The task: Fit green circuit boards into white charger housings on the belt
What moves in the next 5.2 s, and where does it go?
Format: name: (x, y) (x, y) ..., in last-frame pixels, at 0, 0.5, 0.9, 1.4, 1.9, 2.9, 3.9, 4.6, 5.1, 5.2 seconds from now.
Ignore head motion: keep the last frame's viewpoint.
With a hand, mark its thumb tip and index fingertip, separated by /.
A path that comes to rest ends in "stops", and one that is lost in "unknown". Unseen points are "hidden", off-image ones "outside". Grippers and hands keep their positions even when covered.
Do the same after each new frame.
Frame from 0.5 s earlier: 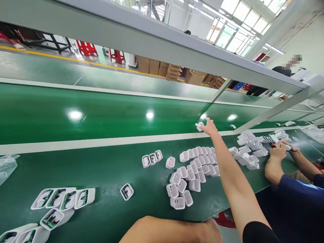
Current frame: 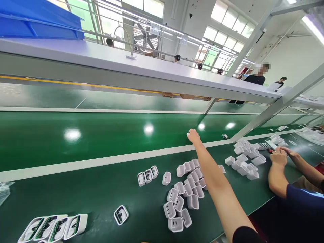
white charger housing: (203, 144) (215, 158) (184, 168) (173, 168) (167, 166) (147, 150) (163, 157) (153, 164) (158, 164) (158, 164)
green circuit board: (188, 135) (222, 163) (208, 173) (229, 174) (212, 187) (173, 172) (188, 172) (175, 179) (170, 174) (170, 174)
right hand: (185, 132)/(188, 131) (211, 165)/(217, 147) (200, 175)/(207, 155) (215, 153)/(202, 142) (203, 152)/(178, 147) (170, 181)/(178, 159) (192, 197)/(197, 166) (175, 207)/(190, 177) (167, 197)/(181, 174) (167, 197)/(181, 174)

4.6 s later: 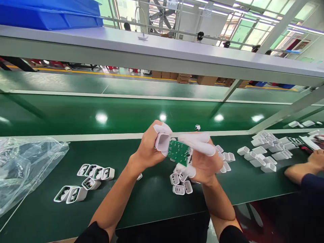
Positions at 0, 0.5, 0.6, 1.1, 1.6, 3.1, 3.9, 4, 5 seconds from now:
white charger housing: (163, 142) (164, 144) (163, 144) (164, 143) (166, 139) (176, 133) (179, 134) (178, 134) (148, 146)
green circuit board: (179, 153) (171, 148) (171, 148) (170, 147) (167, 137) hidden hidden hidden hidden
left hand: (176, 145)/(171, 137) (178, 147)/(173, 138) (179, 147)/(173, 139) (177, 145)/(172, 140) (182, 147)/(171, 138) (175, 148)/(170, 127) (182, 149)/(173, 130) (181, 150)/(174, 130) (146, 143)/(142, 141)
right hand: (174, 165)/(186, 142) (169, 159)/(180, 139) (169, 159)/(179, 139) (169, 157)/(178, 139) (170, 153)/(176, 127) (181, 139)/(178, 134) (181, 139)/(184, 137) (181, 140)/(183, 137) (168, 160)/(173, 133)

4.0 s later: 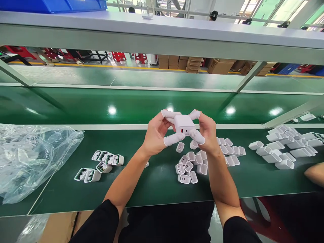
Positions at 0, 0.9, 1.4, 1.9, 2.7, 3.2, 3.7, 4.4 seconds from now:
white charger housing: (184, 124) (153, 136) (152, 143) stops
green circuit board: (193, 117) (193, 117) (193, 117) (188, 121) (177, 127) (176, 129) (178, 139) (192, 120)
left hand: (187, 140)/(179, 120) (151, 133)/(148, 131) (152, 143)/(148, 139) unknown
right hand: (186, 130)/(190, 127) (173, 150)/(179, 123) (185, 145)/(191, 131) (187, 144)/(194, 135) (180, 134)/(176, 119) (179, 135)/(176, 121) (174, 146)/(189, 141) (187, 117)/(201, 125)

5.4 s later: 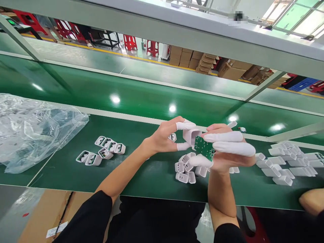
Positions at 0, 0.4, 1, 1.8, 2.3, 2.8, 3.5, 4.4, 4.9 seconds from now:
green circuit board: (204, 148) (201, 149) (200, 148) (198, 146) (198, 144) (188, 129) hidden hidden hidden
white charger housing: (190, 136) (188, 136) (187, 137) (186, 137) (186, 136) (184, 129) (181, 128) (212, 129) hidden
left hand: (191, 144)/(195, 128) (190, 143)/(196, 129) (189, 141)/(197, 129) (189, 142)/(197, 129) (192, 145)/(198, 129) (191, 141)/(192, 121) (184, 142)/(180, 127) (193, 133)/(180, 130) (193, 135)/(184, 122)
right hand: (192, 157)/(212, 151) (201, 155)/(212, 148) (192, 152)/(210, 150) (187, 154)/(208, 151) (191, 155)/(209, 142) (181, 147)/(197, 124) (184, 131)/(184, 120) (189, 121)/(186, 122) (191, 121)/(188, 120)

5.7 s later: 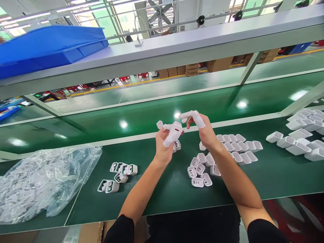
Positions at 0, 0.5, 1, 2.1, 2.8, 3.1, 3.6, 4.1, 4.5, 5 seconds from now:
white charger housing: (176, 130) (140, 121) (138, 128) (113, 133) stops
white charger housing: (160, 124) (160, 124) (160, 124) (144, 131) (155, 142) (162, 139) (155, 143) (153, 145) (151, 148) (149, 148)
green circuit board: hidden (165, 135) (165, 135) (151, 138) (169, 130) (173, 126) (187, 136) (174, 145) (170, 147) (167, 148)
left hand: (179, 134)/(175, 130) (146, 121)/(140, 118) (141, 126)/(140, 123) (151, 126)/(147, 126) (176, 132)/(164, 134) (186, 138)/(167, 132) (158, 126)/(164, 137) (152, 112)/(163, 139) (149, 117)/(163, 143) (151, 117)/(163, 142)
right hand: (192, 112)/(181, 122) (208, 109)/(191, 114) (202, 114)/(191, 115) (191, 118)/(188, 120) (167, 142)/(169, 124) (171, 133)/(174, 122) (184, 146)/(184, 127) (171, 158)/(168, 138) (166, 158)/(165, 141) (164, 162)/(161, 142)

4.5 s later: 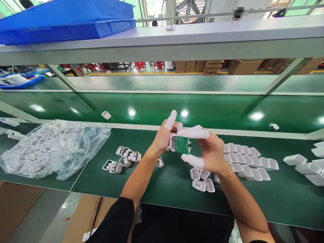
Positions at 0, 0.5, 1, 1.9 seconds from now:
white charger housing: (173, 142) (170, 143) (169, 143) (164, 136)
green circuit board: (182, 144) (179, 145) (179, 145) (172, 134)
left hand: (169, 109)/(176, 139) (171, 110)/(176, 138) (171, 110)/(175, 139) (170, 104)/(173, 128)
right hand: (179, 155)/(184, 138) (176, 159)/(180, 138) (176, 159)/(178, 138) (174, 147)/(176, 128)

